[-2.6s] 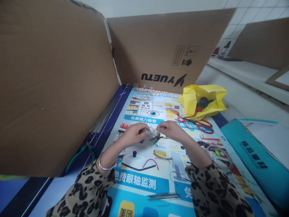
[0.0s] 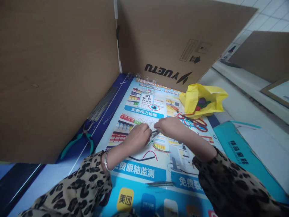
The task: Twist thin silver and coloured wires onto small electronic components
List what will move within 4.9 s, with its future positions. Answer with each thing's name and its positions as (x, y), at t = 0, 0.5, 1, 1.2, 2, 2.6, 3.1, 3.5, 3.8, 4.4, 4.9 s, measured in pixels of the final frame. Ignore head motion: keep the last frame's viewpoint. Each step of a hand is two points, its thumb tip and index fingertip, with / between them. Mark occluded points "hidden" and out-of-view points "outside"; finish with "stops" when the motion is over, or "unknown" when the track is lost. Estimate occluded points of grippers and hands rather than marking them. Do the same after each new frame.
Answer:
left hand: (150, 135)/(149, 135) (151, 135)/(151, 135) (150, 135)/(151, 135) (148, 133)/(150, 134) (150, 131)/(150, 133) (148, 130)/(152, 131) (145, 126)/(145, 126) (145, 123)/(144, 123) (149, 128)/(149, 126) (147, 127)/(147, 124) (143, 126)/(144, 122)
right hand: (159, 128)/(160, 131) (157, 131)/(156, 130) (157, 130)/(156, 128) (156, 122)/(156, 123) (155, 126)/(152, 127) (156, 127)/(154, 129) (160, 129)/(157, 130) (160, 130)/(158, 131) (158, 129)/(154, 129) (159, 131)/(157, 133) (167, 130)/(161, 131)

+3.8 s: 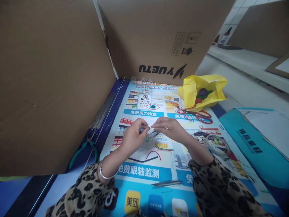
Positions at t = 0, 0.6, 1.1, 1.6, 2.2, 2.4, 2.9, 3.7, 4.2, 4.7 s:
silver wire frame with green tie: (150, 132) (149, 131) (149, 128) (151, 129) (149, 129) (150, 129) (153, 131) (153, 140) (150, 143) (144, 126)
left hand: (146, 129)/(146, 127) (144, 128)/(143, 126) (138, 128)/(139, 124) (140, 129)/(139, 125) (135, 126)/(134, 124) (134, 125)/(134, 123) (133, 122)/(133, 119) (150, 134)/(149, 131) (153, 135)/(151, 132) (142, 125)/(138, 121)
right hand: (155, 129)/(151, 129) (156, 131)/(154, 132) (163, 129)/(157, 130) (167, 127)/(160, 128) (174, 138)/(161, 137) (173, 144)/(160, 139) (168, 159)/(154, 156) (162, 136)/(155, 135) (159, 133)/(155, 137) (169, 123)/(164, 124)

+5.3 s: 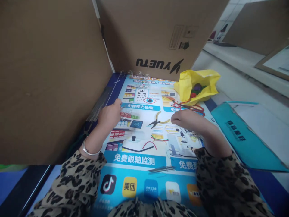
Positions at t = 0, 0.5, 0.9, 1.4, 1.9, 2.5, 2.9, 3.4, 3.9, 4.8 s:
silver wire frame with green tie: (126, 113) (134, 112) (140, 116) (145, 118) (146, 118) (148, 120) (147, 121) (147, 121) (148, 121) (148, 124)
left hand: (119, 109)/(119, 106) (128, 111)/(130, 108) (135, 115)/(137, 112) (142, 115)/(143, 112) (143, 116)/(143, 112) (143, 118)/(147, 113) (144, 117)/(147, 113) (146, 118)/(146, 114) (148, 120)/(148, 116) (147, 119)/(146, 117)
right hand: (174, 120)/(175, 125) (169, 128)/(166, 131) (163, 125)/(164, 125) (151, 119)/(149, 118) (150, 113)/(146, 111) (151, 114)/(147, 113) (151, 114)/(147, 114) (150, 115)/(147, 116) (150, 114)/(147, 116) (151, 117)/(149, 120)

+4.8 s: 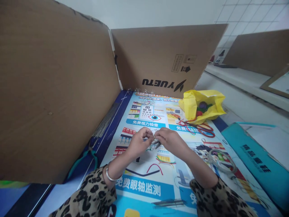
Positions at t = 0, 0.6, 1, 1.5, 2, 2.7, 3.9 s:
silver wire frame with green tie: (154, 143) (154, 143) (152, 143) (152, 132) (148, 131) (149, 129) (156, 137)
left hand: (153, 138)/(152, 136) (152, 138)/(151, 135) (151, 137)/(150, 135) (147, 123)/(151, 123) (150, 123)/(148, 120) (152, 123)/(149, 122) (154, 132)/(154, 135)
right hand: (157, 136)/(154, 139) (157, 134)/(155, 136) (156, 136)/(152, 136) (154, 124)/(151, 124) (151, 127)/(149, 128) (151, 120)/(151, 121) (164, 125)/(165, 127)

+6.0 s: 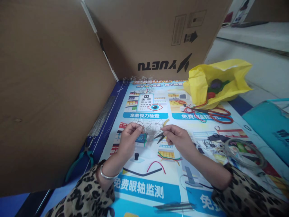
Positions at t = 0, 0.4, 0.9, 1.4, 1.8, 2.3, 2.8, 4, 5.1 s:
silver wire frame with green tie: (151, 130) (151, 129) (148, 131) (146, 130) (145, 129) (148, 134) (150, 131) stops
left hand: (142, 128)/(140, 129) (141, 128)/(139, 129) (143, 130)/(141, 132) (140, 128)/(139, 130) (138, 128)/(136, 125) (145, 133)/(149, 129) (140, 131)/(143, 132) (141, 134)/(141, 135) (143, 137)/(143, 137)
right hand: (164, 132)/(162, 131) (164, 132)/(166, 131) (154, 134)/(154, 130) (151, 128)/(153, 131) (151, 128)/(153, 130) (148, 130)/(150, 132) (171, 123)/(168, 124) (158, 139)/(164, 144) (163, 139)/(164, 142)

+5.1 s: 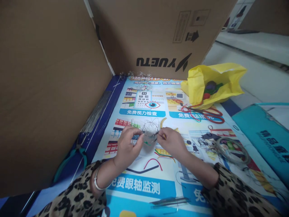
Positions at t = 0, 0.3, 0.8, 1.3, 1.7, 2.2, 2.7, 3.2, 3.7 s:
left hand: (142, 134)/(142, 135) (141, 136)/(141, 131) (152, 147)/(151, 140) (148, 144)/(151, 142) (145, 140)/(148, 140) (144, 137)/(147, 138) (145, 140)/(149, 140) stops

